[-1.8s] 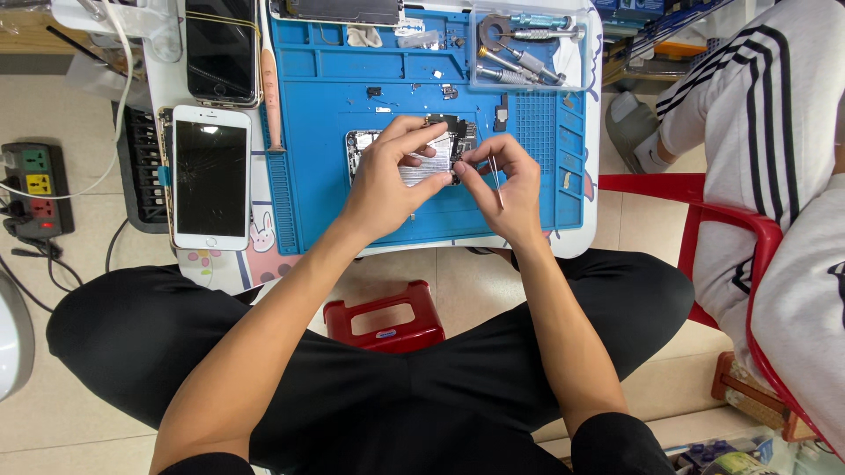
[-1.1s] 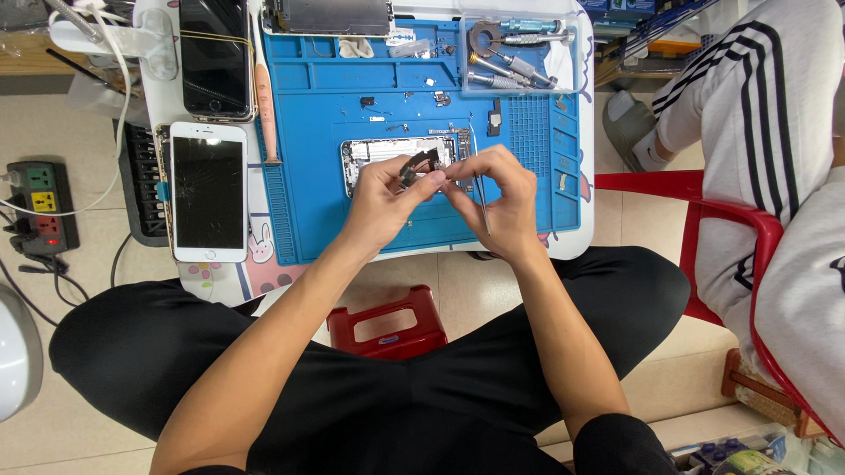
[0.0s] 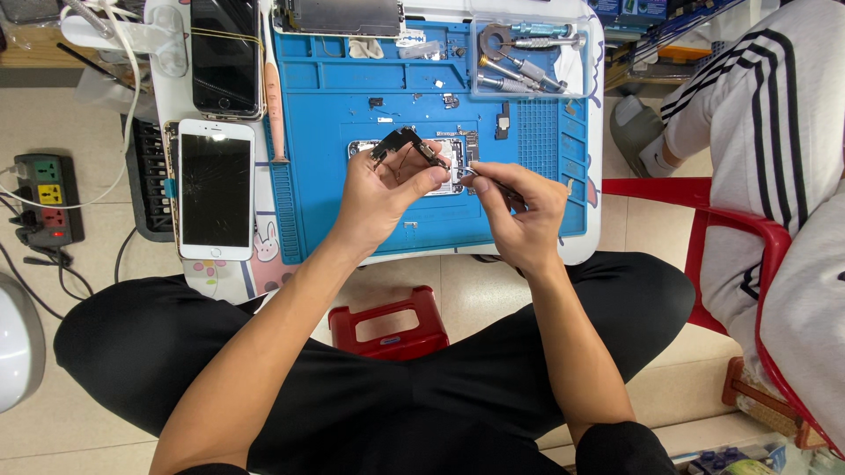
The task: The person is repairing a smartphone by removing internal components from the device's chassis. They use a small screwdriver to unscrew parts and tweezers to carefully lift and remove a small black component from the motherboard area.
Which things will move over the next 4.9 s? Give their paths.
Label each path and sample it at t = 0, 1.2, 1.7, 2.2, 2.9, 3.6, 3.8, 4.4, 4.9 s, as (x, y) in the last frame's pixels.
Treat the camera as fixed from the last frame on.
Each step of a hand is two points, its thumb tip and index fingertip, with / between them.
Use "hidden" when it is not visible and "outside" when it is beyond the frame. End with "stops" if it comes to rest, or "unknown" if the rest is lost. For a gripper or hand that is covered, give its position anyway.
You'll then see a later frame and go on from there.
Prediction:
black flex cable assembly: (401, 141) (425, 157) (413, 183) (404, 190) (418, 168) (423, 171) (420, 168) (421, 169) (424, 179)
metal tweezers: (499, 189) (479, 194) (472, 192) (475, 194) (498, 190) (492, 195) (494, 194) (489, 198) (484, 207)
left hand: (447, 175)/(443, 146) (445, 180)/(443, 155) (440, 181)/(447, 164) (439, 179)/(447, 164) (444, 170)/(449, 172) (438, 175)/(447, 176) (441, 171)/(451, 173) (442, 183)/(450, 178) (444, 198)/(451, 200)
right hand: (472, 175)/(467, 170) (459, 186)/(449, 177) (462, 189)/(454, 177) (457, 186)/(449, 178) (474, 173)/(470, 163) (468, 176)/(458, 171) (469, 177)/(459, 172) (467, 184)/(457, 180) (468, 200)/(456, 202)

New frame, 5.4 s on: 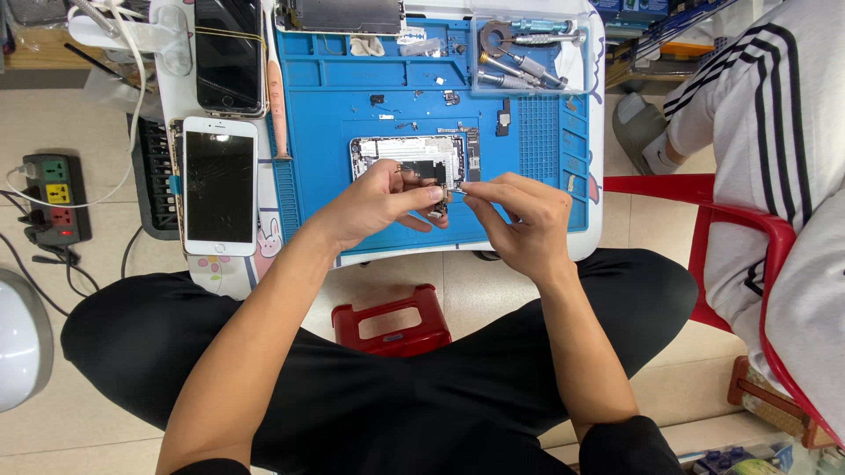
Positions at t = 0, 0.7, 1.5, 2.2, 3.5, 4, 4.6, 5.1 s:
black flex cable assembly: (426, 175) (426, 173) (406, 136) (316, 53) (319, 67) stops
metal tweezers: (490, 202) (492, 198) (529, 166) (580, 164) (549, 178) (522, 186) (512, 190) (527, 193)
plastic drink cup with straw: (116, 87) (116, 87) (116, 87) (116, 87) (116, 87) (117, 92) (136, 61) outside
left hand: (447, 196)/(451, 199) (450, 195)/(456, 193) (425, 154)/(435, 156) (306, 64)/(303, 56) (3, 94)/(21, 91) (175, 121)/(83, 61) (189, 80)/(103, 51) (28, 93)/outside
right hand: (471, 189)/(457, 192) (470, 187)/(459, 184) (518, 153)/(507, 149) (595, 142)/(573, 160) (536, 153)/(520, 146) (506, 166)/(493, 162) (495, 173)/(484, 169) (509, 172)/(495, 165)

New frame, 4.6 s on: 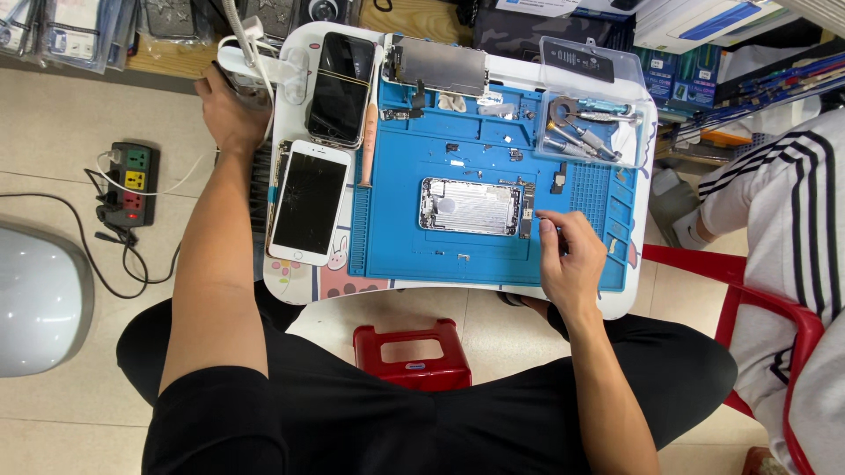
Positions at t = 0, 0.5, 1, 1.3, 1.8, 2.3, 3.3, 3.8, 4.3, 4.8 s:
metal tweezers: (561, 239) (578, 244) (598, 247) (612, 248) (609, 251) (598, 245) (577, 243) (577, 241) (570, 233) (608, 230)
plastic drink cup with straw: (246, 79) (131, 66) (525, 373) (619, 448) (640, 461) (641, 458) outside (128, 68) (233, 94) (243, 108)
left hand: (278, 99)/(217, 66) (170, 96)/(96, 22) (523, 344)/(561, 354) (634, 465)/outside outside (649, 470)/outside outside/(597, 469) (178, 87)/(87, 19) (262, 111)/(208, 74) (170, 89)/(115, 62)
right hand: (548, 221)/(537, 216) (565, 223)/(552, 214) (586, 227)/(571, 218) (600, 226)/(585, 218) (597, 229)/(583, 223) (587, 224)/(573, 217) (565, 223)/(554, 215) (564, 217)/(554, 212) (557, 210)/(548, 206) (594, 204)/(587, 194)

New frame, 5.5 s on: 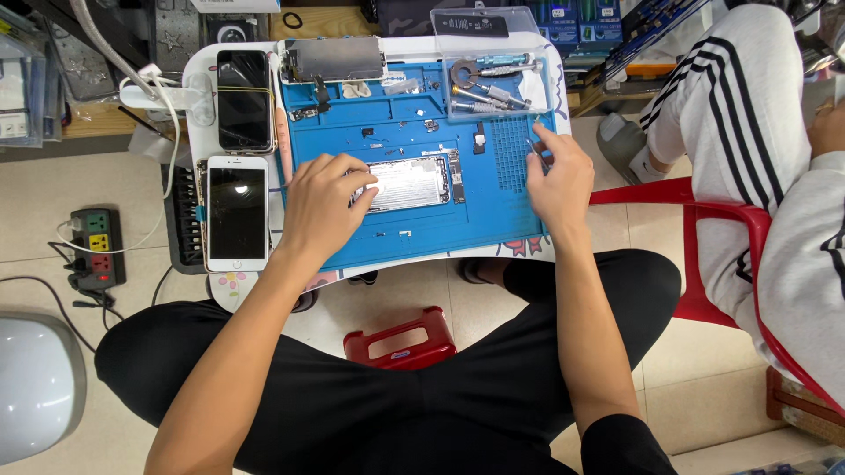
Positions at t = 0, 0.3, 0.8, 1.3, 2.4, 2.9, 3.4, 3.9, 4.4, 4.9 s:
open silver phone chassis: (400, 183) (398, 185) (400, 184) (402, 186) (415, 245) (410, 241) (406, 243) (407, 246) (407, 246) (409, 239)
metal tweezers: (539, 154) (533, 161) (504, 180) (461, 180) (458, 194) (468, 193) (461, 197) (459, 197) (461, 198) (467, 178)
left hand: (368, 187)/(371, 184) (370, 199)/(371, 183) (375, 207)/(376, 168) (378, 212)/(378, 165) (419, 203)/(429, 171) (408, 197)/(421, 183) (408, 198)/(419, 187) (411, 203)/(422, 190) (411, 203)/(422, 190) (402, 195)/(412, 182)
right hand: (535, 153)/(535, 126) (525, 156)/(523, 135) (496, 177)/(484, 163) (449, 177)/(447, 175) (425, 187)/(429, 192) (446, 178)/(430, 178) (436, 184)/(420, 182) (437, 183)/(422, 180) (436, 184)/(422, 181) (458, 175)/(452, 170)

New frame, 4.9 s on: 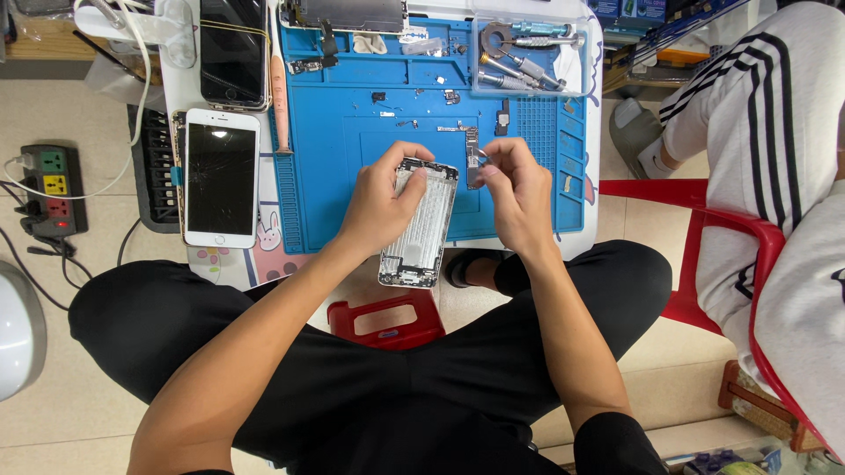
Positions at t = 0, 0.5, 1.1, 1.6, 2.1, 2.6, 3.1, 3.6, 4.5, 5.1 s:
open silver phone chassis: (419, 224) (416, 218) (414, 207) (406, 199) (406, 197) (401, 195) (401, 198) (403, 199) stops
metal tweezers: (495, 168) (491, 185) (487, 164) (466, 154) (463, 152) (476, 130) (460, 71) (457, 66) (484, 84) (474, 84)
left hand: (418, 178)/(432, 164) (408, 170)/(421, 155) (406, 156)/(402, 140) (398, 145)/(399, 131) (399, 147)/(402, 133) (393, 144)/(394, 129) (394, 148)/(398, 132) (402, 146)/(403, 135) (403, 151)/(407, 137) (405, 153)/(410, 136)
right hand: (486, 163)/(478, 155) (468, 168)/(464, 153) (459, 159)/(457, 151) (440, 144)/(438, 139) (439, 144)/(435, 141) (453, 123)/(450, 116) (453, 70)/(446, 66) (439, 64)/(440, 58) (469, 82)/(470, 74) (459, 83)/(460, 78)

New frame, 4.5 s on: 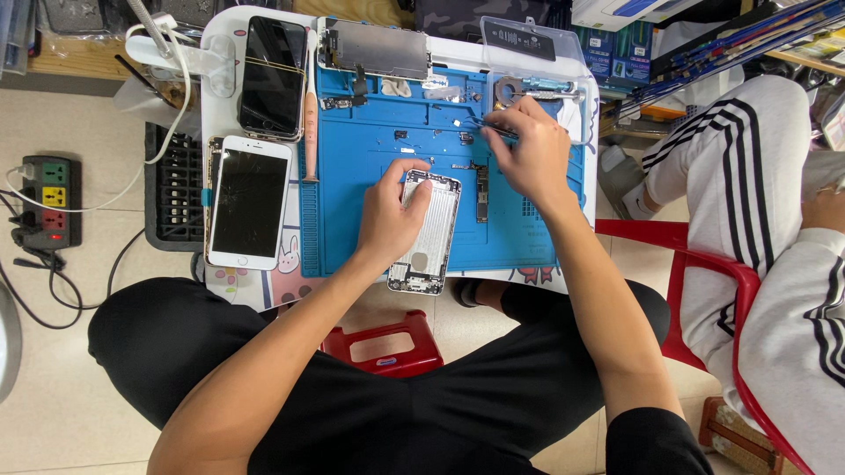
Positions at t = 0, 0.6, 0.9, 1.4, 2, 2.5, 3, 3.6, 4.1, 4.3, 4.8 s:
metal tweezers: (500, 131) (490, 130) (494, 130) (495, 128) (494, 125) (481, 127) (485, 122) stops
right hand: (487, 128)/(488, 121) (477, 128)/(478, 124) (482, 128)/(483, 126) (480, 121)/(481, 121) (478, 121)/(479, 119) (470, 123)/(466, 124) (472, 120)/(470, 118) stops

